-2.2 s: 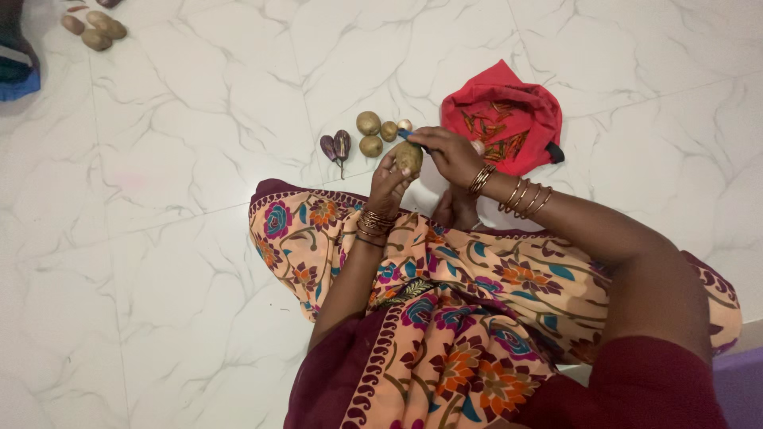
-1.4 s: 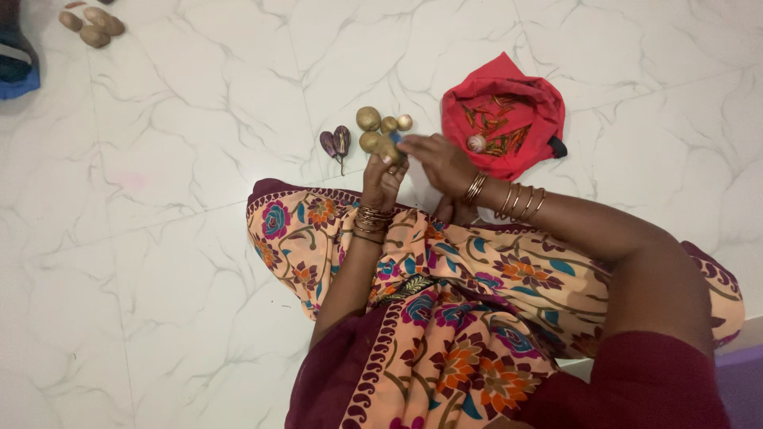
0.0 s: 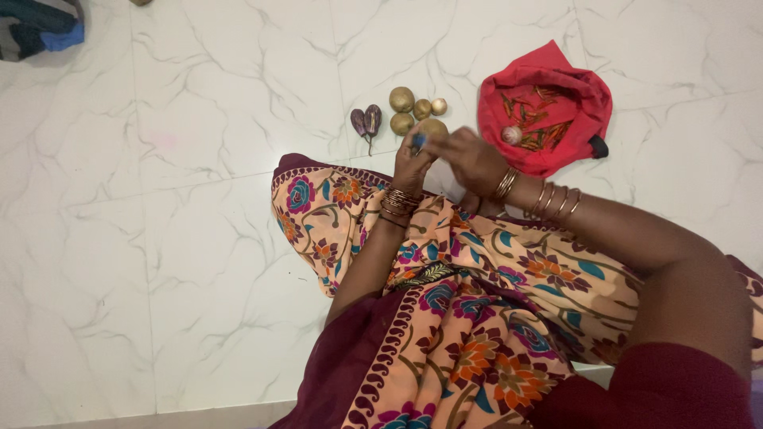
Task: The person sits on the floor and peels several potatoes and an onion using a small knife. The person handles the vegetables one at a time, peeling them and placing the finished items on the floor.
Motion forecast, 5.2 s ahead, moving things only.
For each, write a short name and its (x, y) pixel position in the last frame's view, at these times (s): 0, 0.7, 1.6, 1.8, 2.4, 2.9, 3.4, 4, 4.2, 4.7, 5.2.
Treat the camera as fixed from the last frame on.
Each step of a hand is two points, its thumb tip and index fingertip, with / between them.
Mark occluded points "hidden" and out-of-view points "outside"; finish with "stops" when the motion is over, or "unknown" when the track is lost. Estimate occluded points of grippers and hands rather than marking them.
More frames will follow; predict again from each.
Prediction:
oval brown potato: (433, 131) (434, 134) (431, 136) (443, 139) (437, 139) (425, 128) (437, 137) (459, 149) (450, 143) (458, 146) (441, 145)
small blue knife: (421, 142) (423, 143) (428, 132) (448, 118) (435, 124) (428, 135) (441, 117) (457, 125) (451, 123) (462, 125) (448, 132)
left hand: (433, 147)/(424, 122) (449, 158)/(431, 121) (439, 150)/(422, 123) (451, 159)/(437, 125) (445, 153)/(431, 123) (430, 144)/(419, 124) (439, 150)/(433, 126) (461, 165)/(452, 137) (452, 153)/(441, 133) (457, 160)/(451, 136) (444, 151)/(439, 132)
right hand: (455, 158)/(426, 146) (452, 153)/(429, 145) (459, 144)/(435, 134) (471, 126)/(447, 115) (463, 139)/(441, 128) (458, 154)/(434, 143) (466, 133)/(445, 121) (479, 136)/(458, 124) (477, 144)/(456, 130) (483, 136)/(462, 122) (475, 153)/(454, 137)

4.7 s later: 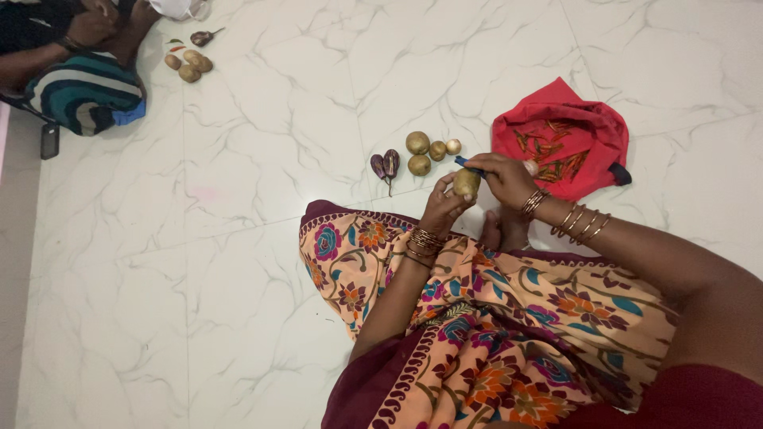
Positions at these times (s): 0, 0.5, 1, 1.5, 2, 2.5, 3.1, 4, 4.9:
oval brown potato: (466, 184) (450, 184) (444, 179) (460, 184) (458, 184) (445, 175) (455, 179) (449, 179) (457, 184)
small blue knife: (466, 164) (454, 172) (452, 173) (465, 165) (461, 166) (441, 185) (449, 175) (444, 189) (454, 167)
left hand: (466, 196)/(459, 175) (453, 189)/(447, 172) (447, 185)/(444, 172) (466, 198)/(457, 175) (465, 197)/(451, 175) (452, 188)/(435, 169) (465, 196)/(444, 170) (464, 196)/(444, 167) (466, 200)/(453, 173)
right hand: (487, 173)/(466, 162) (481, 189)/(459, 176) (476, 192)/(455, 179) (485, 180)/(466, 168) (481, 180)/(462, 168) (470, 206)/(448, 189) (476, 191)/(453, 180) (477, 209)/(449, 193) (482, 185)/(458, 167)

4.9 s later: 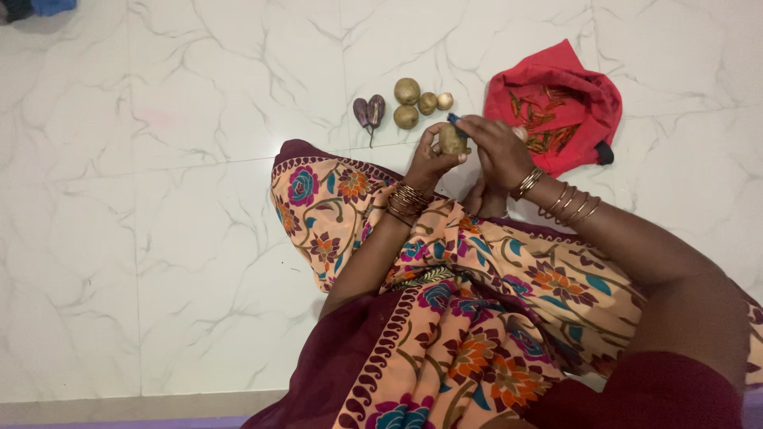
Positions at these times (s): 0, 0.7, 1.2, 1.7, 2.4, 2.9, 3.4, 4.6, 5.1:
oval brown potato: (452, 141) (461, 146) (406, 92) (436, 67) (452, 67) (456, 71) (449, 67) stops
small blue knife: (457, 122) (476, 135) (508, 152) (628, 152) (629, 130) (623, 137) (613, 142) (527, 100) (450, 99)
pinkish onion: (520, 133) (520, 133) (520, 133) (520, 133) (520, 133) (520, 133) (538, 117) (477, 109) (473, 110)
left hand: (461, 159)/(450, 128) (464, 164)/(458, 136) (423, 110)/(398, 81) (444, 86)/(430, 54) (459, 84)/(448, 59) (470, 82)/(453, 46) (538, 117)/(540, 103) (487, 123)/(466, 102) (470, 118)/(444, 104)
right hand: (482, 144)/(461, 122) (489, 141)/(468, 123) (526, 159)/(502, 143) (652, 162)/(624, 147) (648, 139)/(622, 122) (645, 145)/(615, 129) (635, 150)/(609, 133) (548, 122)/(529, 103) (466, 117)/(451, 108)

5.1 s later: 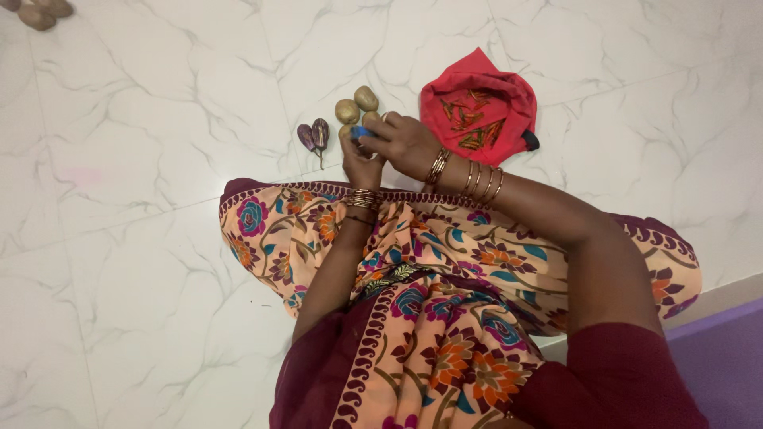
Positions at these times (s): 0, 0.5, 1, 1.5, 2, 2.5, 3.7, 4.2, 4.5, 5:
small blue knife: (361, 132) (382, 126) (385, 124) (361, 139) (374, 127) (390, 127) (370, 134) (391, 131) (373, 129) (370, 127)
pinkish onion: (386, 140) (383, 142) (378, 139) (375, 133) (371, 139) (373, 135) hidden (378, 140) (375, 141) (370, 141)
right hand: (381, 148)/(363, 141) (396, 131)/(380, 121) (395, 127)/(381, 118) (382, 162)/(358, 150) (391, 139)/(371, 122) (401, 129)/(384, 117) (387, 154)/(370, 142) (394, 135)/(383, 120) (388, 158)/(367, 146) (389, 144)/(368, 133)

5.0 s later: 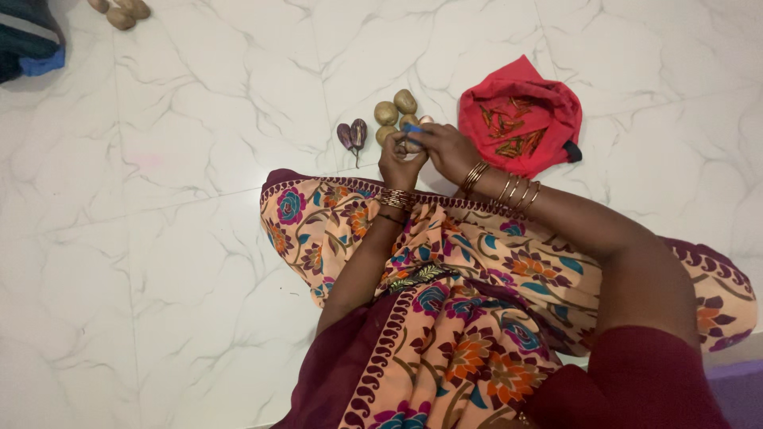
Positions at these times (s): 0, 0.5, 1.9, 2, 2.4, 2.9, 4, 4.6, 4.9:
small blue knife: (412, 130) (424, 138) (410, 137) (419, 138) (415, 140) (427, 141) (426, 141) (407, 146) (428, 140)
right hand: (429, 147)/(410, 135) (433, 144)/(417, 128) (428, 158)/(409, 142) (430, 148)/(415, 132) (429, 157)/(411, 138) (435, 146)/(421, 133) (435, 145)/(420, 132) (426, 164)/(410, 152) (436, 140)/(421, 134)

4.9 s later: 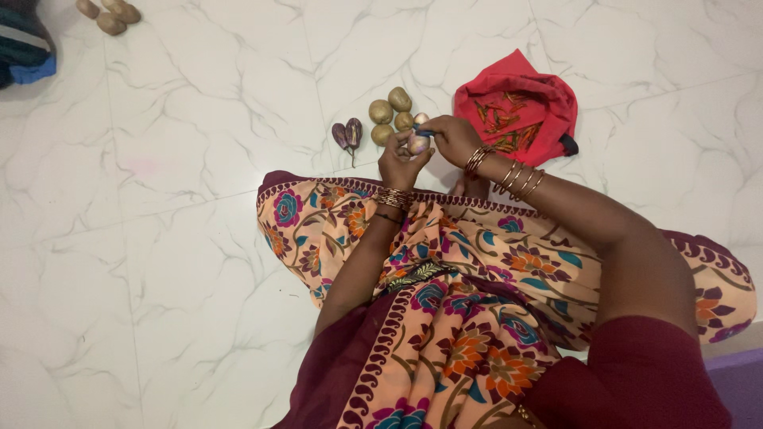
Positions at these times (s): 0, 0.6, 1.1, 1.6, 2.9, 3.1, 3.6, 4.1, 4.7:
small blue knife: (424, 132) (422, 132) (405, 145) (409, 133) (413, 132) (407, 144) (420, 131) (428, 131) (434, 130)
right hand: (433, 132)/(417, 126) (434, 136)/(418, 129) (424, 160)/(407, 149) (429, 149)/(411, 140) (433, 147)/(416, 138) (428, 159)/(410, 148) (436, 142)/(421, 133) (441, 133)/(423, 123) (443, 134)/(424, 124)

